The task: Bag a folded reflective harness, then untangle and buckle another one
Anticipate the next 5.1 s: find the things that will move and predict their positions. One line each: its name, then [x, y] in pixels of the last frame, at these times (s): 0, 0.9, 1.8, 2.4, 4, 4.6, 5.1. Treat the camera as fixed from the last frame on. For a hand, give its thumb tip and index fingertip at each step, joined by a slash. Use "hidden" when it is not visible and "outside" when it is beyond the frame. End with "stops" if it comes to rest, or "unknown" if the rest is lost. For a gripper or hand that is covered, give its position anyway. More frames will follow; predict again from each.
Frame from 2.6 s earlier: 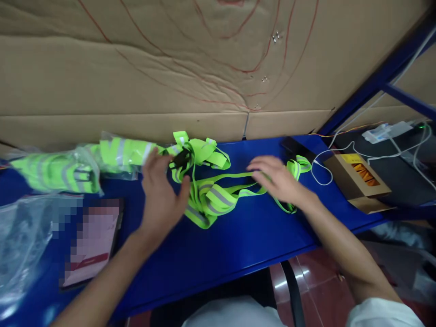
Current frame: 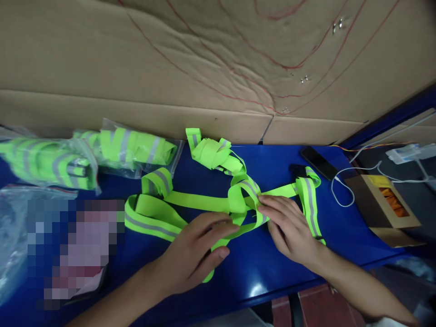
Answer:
neon green reflective harness: [235, 207] [231, 221] [232, 232] [239, 239] [217, 229] [225, 228] [224, 235]
left hand: [226, 248]/[239, 231] [218, 219]/[223, 193] [216, 219]/[210, 205] [217, 236]/[243, 225] [204, 204]/[207, 205] [222, 238]/[228, 244] [222, 247]/[236, 267]
right hand: [271, 223]/[258, 209] [267, 251]/[258, 251] [261, 249]/[248, 235] [262, 229]/[251, 221] [277, 198]/[268, 184] [294, 173]/[289, 168] [260, 262]/[249, 214]

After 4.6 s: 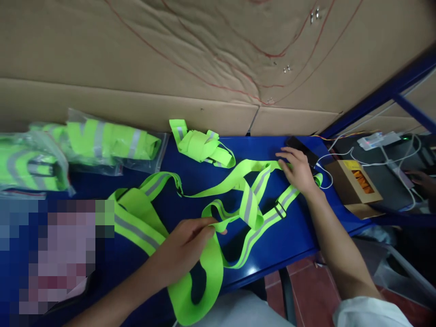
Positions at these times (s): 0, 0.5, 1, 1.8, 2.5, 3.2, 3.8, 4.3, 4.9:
neon green reflective harness: [218, 218] [217, 222] [231, 225] [226, 226] [230, 215] [238, 213] [225, 221] [227, 221] [233, 224]
left hand: [215, 227]/[221, 232] [216, 232]/[230, 250] unknown
right hand: [280, 162]/[276, 157] [253, 242]/[240, 200] [255, 215]/[248, 191] [247, 231]/[242, 214] [247, 237]/[243, 210] [252, 221]/[259, 226] [261, 213]/[251, 206] [263, 198]/[253, 195] [251, 203]/[244, 203]

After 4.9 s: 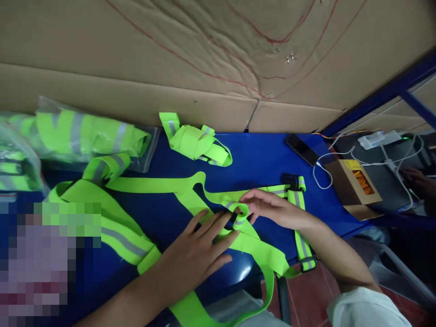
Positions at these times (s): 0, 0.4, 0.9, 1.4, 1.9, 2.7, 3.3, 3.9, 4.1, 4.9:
neon green reflective harness: [228, 227] [228, 227] [231, 230] [230, 234] [224, 235] [213, 232] [211, 227] [210, 217] [209, 216] [222, 227]
left hand: [232, 255]/[239, 234] [228, 247]/[236, 233] [229, 240]/[234, 211] [223, 232]/[231, 209] [213, 225]/[216, 198] [201, 211]/[198, 193] [208, 217]/[196, 196] [204, 217]/[198, 194] [204, 216]/[198, 194] [73, 174]/[59, 161]
right hand: [248, 206]/[241, 205] [246, 223]/[245, 208] [251, 224]/[247, 223] [244, 228]/[231, 215] [249, 204]/[241, 199] [294, 186]/[294, 173] [299, 150]/[304, 143] [305, 150]/[302, 150] [308, 150]/[307, 147] [297, 156]/[310, 155]

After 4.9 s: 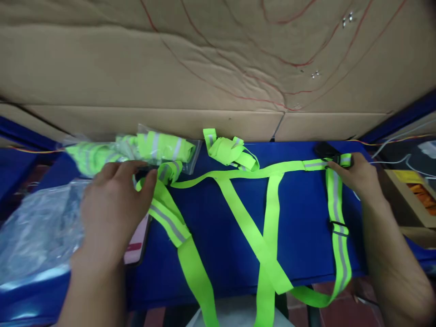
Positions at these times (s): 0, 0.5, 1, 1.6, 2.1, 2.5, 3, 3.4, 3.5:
neon green reflective harness: [249, 227] [266, 226] [288, 222] [282, 222] [277, 224] [281, 226] [273, 230] [263, 229] [260, 229]
left hand: [157, 171]/[147, 164] [169, 182]/[156, 173] [182, 184]/[177, 176] [173, 177]/[171, 177] [184, 189]/[181, 178] [208, 197]/[201, 195] [201, 220]/[201, 204] [186, 188]/[178, 170] [182, 184]/[173, 168]
right hand: [329, 164]/[344, 163] [351, 158]/[371, 154] unknown

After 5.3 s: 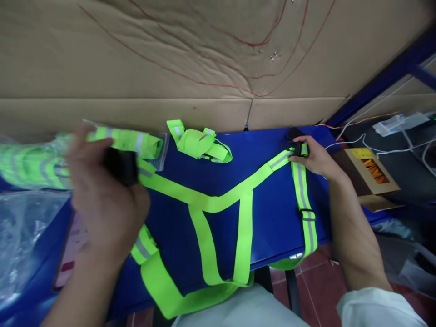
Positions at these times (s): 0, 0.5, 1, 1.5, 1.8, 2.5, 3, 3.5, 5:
neon green reflective harness: [221, 218] [235, 218] [222, 227] [216, 228] [217, 228] [220, 220] [220, 219] [224, 213] [230, 194]
left hand: [144, 176]/[129, 137] [215, 201]/[209, 176] [202, 196]/[205, 172] [201, 194]/[206, 174] [204, 195]/[207, 174] [204, 192]/[211, 169] [187, 180]/[190, 171] [185, 179]/[166, 154] [157, 157]/[120, 133]
right hand: [290, 157]/[293, 141] [261, 172]/[261, 167] [245, 182]/[246, 183] [238, 192]/[243, 193] [238, 191]/[245, 192] [247, 185]/[246, 188] [258, 171]/[255, 164] [276, 159]/[273, 150] [301, 142]/[307, 128]

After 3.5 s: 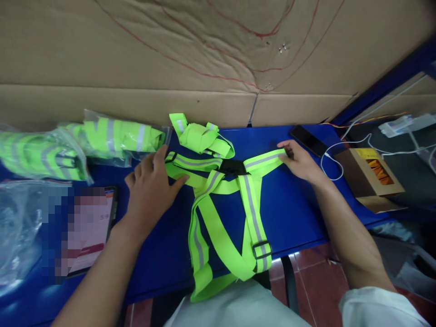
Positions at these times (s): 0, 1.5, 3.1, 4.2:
neon green reflective harness: [225, 209] [232, 189] [219, 207] [249, 204]
left hand: [187, 174]/[168, 148] [160, 149]/[122, 123] [219, 184]/[233, 157] [250, 240]/[260, 243]
right hand: [279, 157]/[277, 148] [306, 139]/[314, 125] [198, 132]/[213, 138] [278, 119]/[276, 127]

